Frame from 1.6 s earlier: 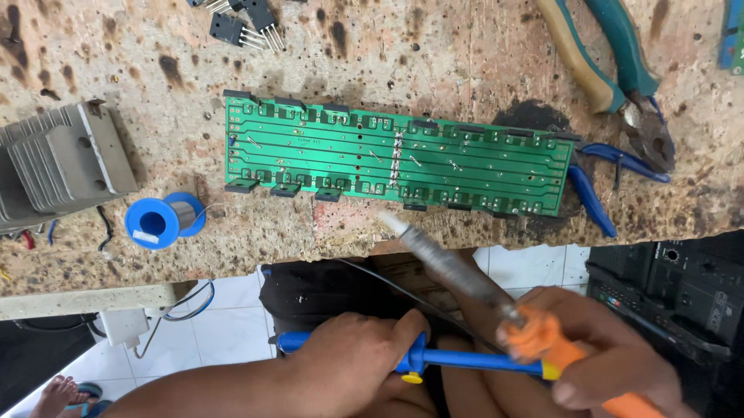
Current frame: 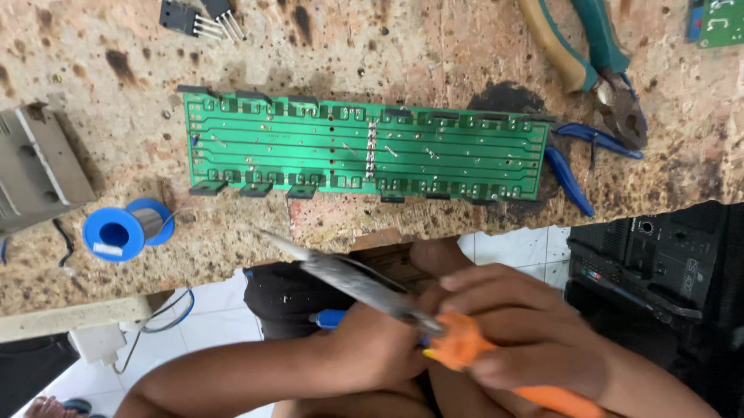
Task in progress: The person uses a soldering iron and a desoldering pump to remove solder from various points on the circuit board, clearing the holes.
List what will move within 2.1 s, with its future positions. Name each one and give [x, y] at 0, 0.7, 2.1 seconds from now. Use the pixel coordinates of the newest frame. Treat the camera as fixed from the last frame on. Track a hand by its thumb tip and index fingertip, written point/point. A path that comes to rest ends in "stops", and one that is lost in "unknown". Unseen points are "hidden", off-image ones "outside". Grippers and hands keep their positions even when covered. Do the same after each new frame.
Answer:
orange-handled soldering iron: [448, 337] [608, 212] [586, 200]
blue desoldering pump: [389, 337] [274, 337] [259, 162]
left hand: [445, 344]/[451, 310] [167, 328]/[190, 368] [194, 252]/[250, 119]
right hand: [515, 384]/[488, 372] [697, 220]/[657, 226] [670, 184]/[631, 207]

